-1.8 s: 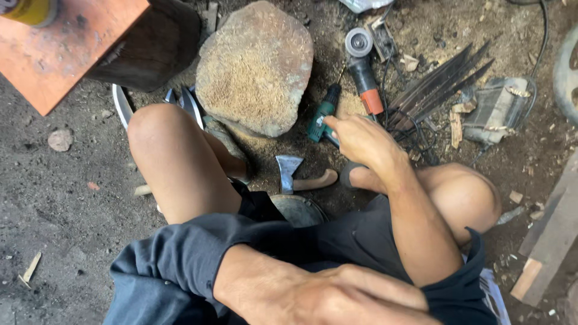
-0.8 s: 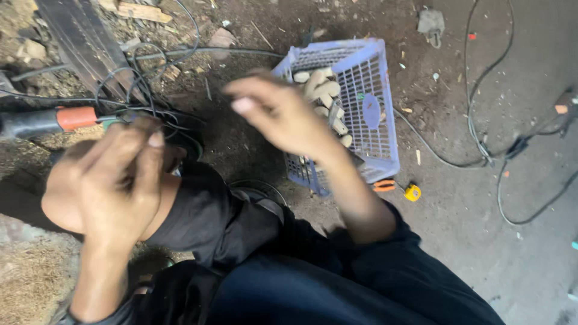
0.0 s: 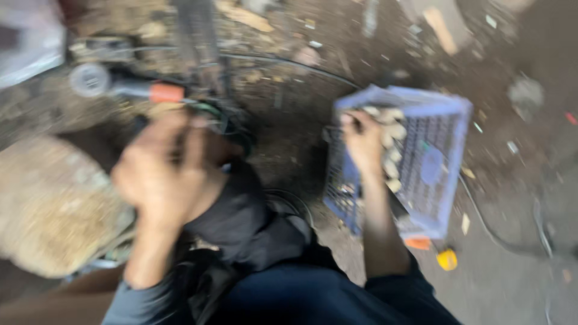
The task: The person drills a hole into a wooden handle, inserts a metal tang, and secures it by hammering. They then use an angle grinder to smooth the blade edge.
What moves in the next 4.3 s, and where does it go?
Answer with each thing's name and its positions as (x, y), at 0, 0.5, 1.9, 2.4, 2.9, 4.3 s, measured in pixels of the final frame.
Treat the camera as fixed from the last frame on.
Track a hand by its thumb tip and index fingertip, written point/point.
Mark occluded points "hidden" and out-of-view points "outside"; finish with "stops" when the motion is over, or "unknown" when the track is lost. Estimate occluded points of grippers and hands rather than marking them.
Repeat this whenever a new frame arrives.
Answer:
curved wooden handle with metal ferrule: hidden hidden (392, 115) (31, 115) outside outside
left hand: (199, 124)/(190, 122) (246, 106)/(239, 105) (278, 123)/(273, 118) (72, 182)/(10, 144) outside outside
right hand: (342, 116)/(340, 113) (394, 117)/(393, 115) (394, 130)/(392, 120) (95, 67)/(58, 65) outside (190, 34)/(187, 28)

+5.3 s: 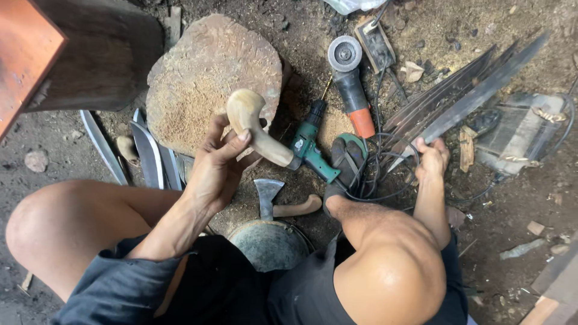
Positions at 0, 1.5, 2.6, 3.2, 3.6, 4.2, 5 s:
curved wooden handle with metal ferrule: (256, 134) (273, 289) outside outside outside (319, 207) (260, 219)
long steel blade with pointed tang: (474, 97) outside outside outside (529, 59) (384, 106) (225, 116)
orange and black angle grinder: (351, 88) (351, 88) (351, 88) (351, 88) (351, 88) (351, 88) (394, 96)
left hand: (245, 134)/(240, 114) (244, 180)/(325, 186) (296, 220)/(347, 206) (312, 231)/(358, 222) (315, 238)/(357, 224) (318, 203)/(316, 191) (251, 111)/(260, 113)
right hand: (419, 138)/(425, 133) (467, 123)/(471, 113) (455, 109)/(452, 94) (447, 97)/(435, 85) (435, 98)/(421, 80) (376, 137)/(371, 128) (383, 110)/(403, 94)

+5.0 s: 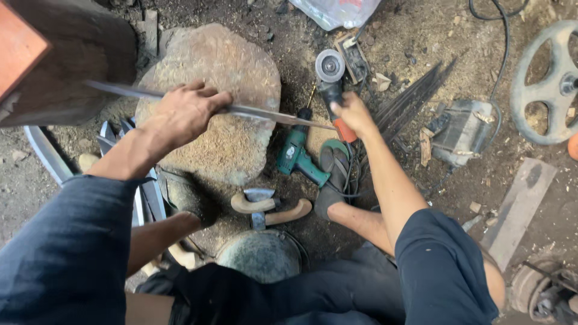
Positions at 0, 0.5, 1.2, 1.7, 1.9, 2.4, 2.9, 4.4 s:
long steel blade with pointed tang: (208, 105) (190, 98) (189, 106) (189, 106) (189, 106) (182, 112) (187, 127) (186, 122)
orange and black angle grinder: (335, 97) (339, 90) (327, 133) (326, 125) (318, 118) (320, 120) (297, 112) (307, 110)
left hand: (222, 104)/(228, 106) (227, 93)/(229, 84) (329, 174)/(339, 151) (318, 190)/(326, 158) (269, 155)/(273, 146) (190, 119)/(166, 111) (188, 130)/(177, 149) (188, 127)/(170, 142)
right hand: (329, 108)/(342, 96) (331, 114)/(339, 106) (352, 110)/(336, 100) (343, 110)/(329, 114) (322, 117)/(332, 104) (315, 123)/(338, 101) (299, 122)/(323, 102) (308, 120)/(332, 101)

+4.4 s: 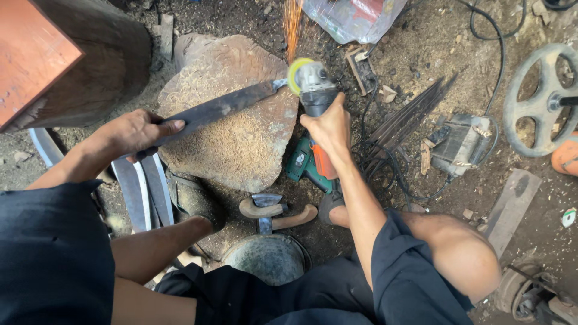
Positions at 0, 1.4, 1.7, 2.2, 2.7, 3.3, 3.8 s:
long steel blade with pointed tang: (185, 122) (178, 108) (176, 110) (173, 106) stops
orange and black angle grinder: (319, 116) (332, 115) (327, 119) (315, 119) (318, 117) (339, 114) (330, 117)
left hand: (182, 124)/(161, 139) (176, 114)/(162, 108) (175, 114)/(160, 103) (181, 119)/(156, 99) (177, 120)/(155, 101) (179, 123)/(155, 104) (180, 125)/(157, 107)
right hand: (306, 119)/(329, 99) (319, 117)/(344, 99) (315, 120)/(336, 99) (306, 125)/(332, 102) (305, 123)/(329, 103) (324, 115)/(350, 98) (319, 119)/(342, 102)

